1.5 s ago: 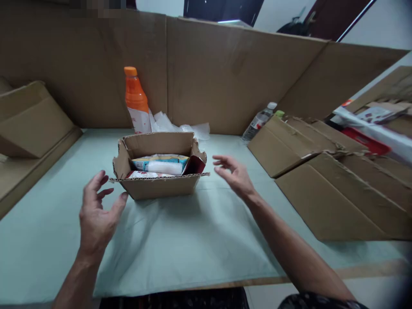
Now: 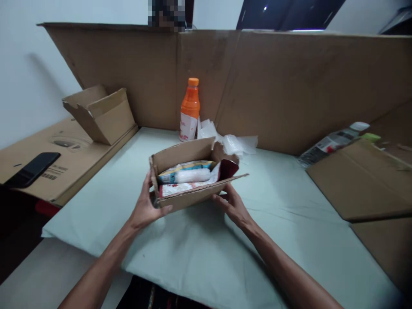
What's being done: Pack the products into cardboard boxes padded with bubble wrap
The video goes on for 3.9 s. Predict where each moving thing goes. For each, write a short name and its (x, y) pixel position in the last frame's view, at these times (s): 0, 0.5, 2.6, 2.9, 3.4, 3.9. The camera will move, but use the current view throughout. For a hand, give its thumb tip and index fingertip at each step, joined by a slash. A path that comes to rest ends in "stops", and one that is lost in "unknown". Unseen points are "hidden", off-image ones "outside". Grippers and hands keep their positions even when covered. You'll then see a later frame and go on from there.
cardboard box with blue and yellow packets: (192, 176) (27, 159) hidden hidden hidden hidden
cardboard box with red snack packets: (388, 253) (388, 253) (388, 253) (388, 253) outside (308, 223)
left hand: (171, 206)/(153, 172) (52, 192)/outside (183, 217)/(175, 204) (217, 226)/(213, 208) (229, 237)/(229, 219) (204, 245)/(206, 225)
right hand: (211, 194)/(211, 182) (173, 198)/(169, 180) (179, 210)/(179, 205) (283, 210)/(279, 200) outside (357, 247)/(341, 240)

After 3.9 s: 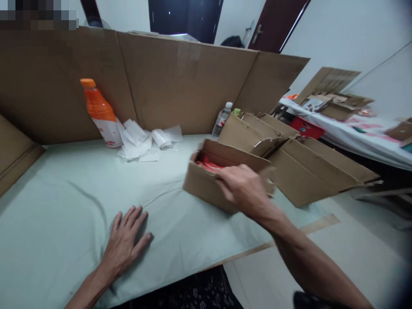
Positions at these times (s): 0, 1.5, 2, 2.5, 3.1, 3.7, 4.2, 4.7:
cardboard box with red snack packets: (225, 176) (123, 166) hidden hidden (125, 155) stops
bubble wrap strip: (173, 134) (173, 134) (173, 134) (174, 133) (168, 134) (193, 164) (194, 190) (191, 195)
left hand: (146, 233)/(147, 214) (121, 189)/(112, 191) unknown
right hand: (218, 180)/(214, 179) (168, 186)/(165, 168) (170, 176)/(165, 168) (168, 144)/(164, 140) (167, 135)/(166, 135) (197, 174)/(194, 171) (196, 208)/(195, 198) (196, 214)/(194, 212)

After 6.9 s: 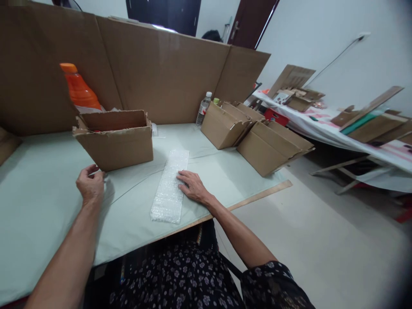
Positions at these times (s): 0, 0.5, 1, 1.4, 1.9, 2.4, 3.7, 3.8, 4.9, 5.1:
bubble wrap strip: (171, 185) (171, 185) (171, 185) (172, 187) (170, 176) (169, 172) (166, 176) (167, 183) (168, 195) (169, 198)
right hand: (179, 186)/(175, 178) (171, 172)/(167, 164) (149, 159)/(148, 146) (177, 164)/(175, 155) (181, 179)/(173, 172) (177, 188)/(173, 191) (178, 196)/(174, 194) (178, 199)/(173, 197) (177, 205)/(173, 198) (175, 200)/(173, 192)

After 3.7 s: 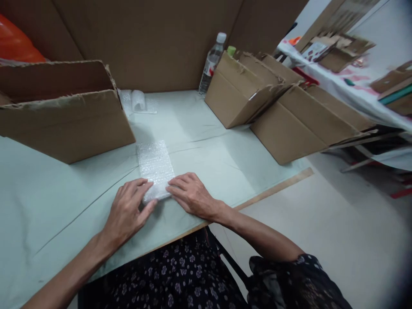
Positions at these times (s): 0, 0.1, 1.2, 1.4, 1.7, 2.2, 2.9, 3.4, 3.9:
cardboard box with red snack packets: (64, 113) (64, 113) (64, 113) (64, 113) (64, 113) (64, 113) (64, 113) (64, 113) (69, 148)
bubble wrap strip: (155, 171) (158, 180) (159, 196) (160, 201) (160, 206) (146, 230) (145, 227) (159, 194) (187, 160)
left hand: (153, 196)/(154, 184) (152, 209)/(157, 196) (152, 211)/(157, 197) (150, 204)/(153, 190) (149, 204)/(158, 187) (129, 229)/(138, 223) (126, 238)/(133, 227) (59, 148)/(34, 114) (57, 177)/(72, 167)
right hand: (172, 196)/(167, 192) (172, 201)/(165, 197) (170, 208)/(165, 199) (168, 203)/(165, 190) (165, 206)/(166, 200) (170, 195)/(165, 188) (167, 237)/(158, 190) (169, 189)/(165, 180) (198, 158)/(196, 148)

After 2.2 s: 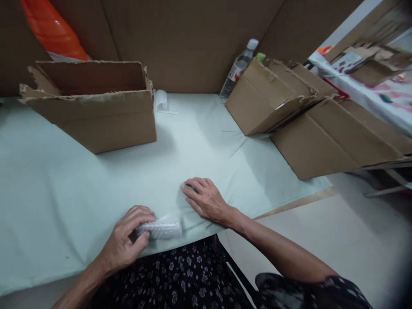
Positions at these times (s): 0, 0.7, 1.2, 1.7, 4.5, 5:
cardboard box with red snack packets: (97, 107) (97, 107) (97, 107) (107, 140) (75, 187) (13, 180)
bubble wrap strip: (160, 227) (160, 226) (177, 194) (210, 166) (141, 165) (97, 148)
left hand: (146, 224)/(155, 220) (143, 233)/(151, 223) (98, 142)/(85, 109) (97, 169)/(110, 161) (85, 233)/(71, 213) (58, 219)/outside
right hand: (185, 196)/(179, 188) (185, 237)/(175, 190) (186, 191)/(182, 181) (220, 164)/(217, 153) (155, 176)/(149, 158) (119, 171)/(112, 146)

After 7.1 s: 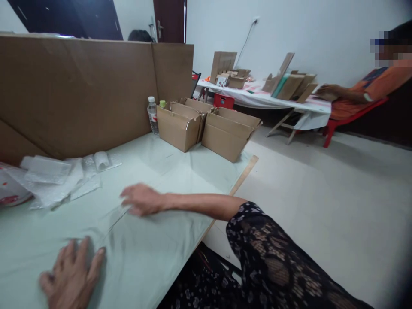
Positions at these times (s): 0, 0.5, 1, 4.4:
cardboard box with purple and white packs: (177, 127) (177, 128) (169, 176) (68, 208)
bubble wrap strip: (100, 161) (100, 161) (100, 161) (171, 195)
left hand: (101, 252)/(95, 234) (168, 266)/(170, 244) (123, 243)/(108, 222) (113, 268)/(90, 245)
right hand: (128, 209)/(123, 205) (181, 124)/(179, 121) (201, 174)/(198, 168) (162, 186)/(165, 185)

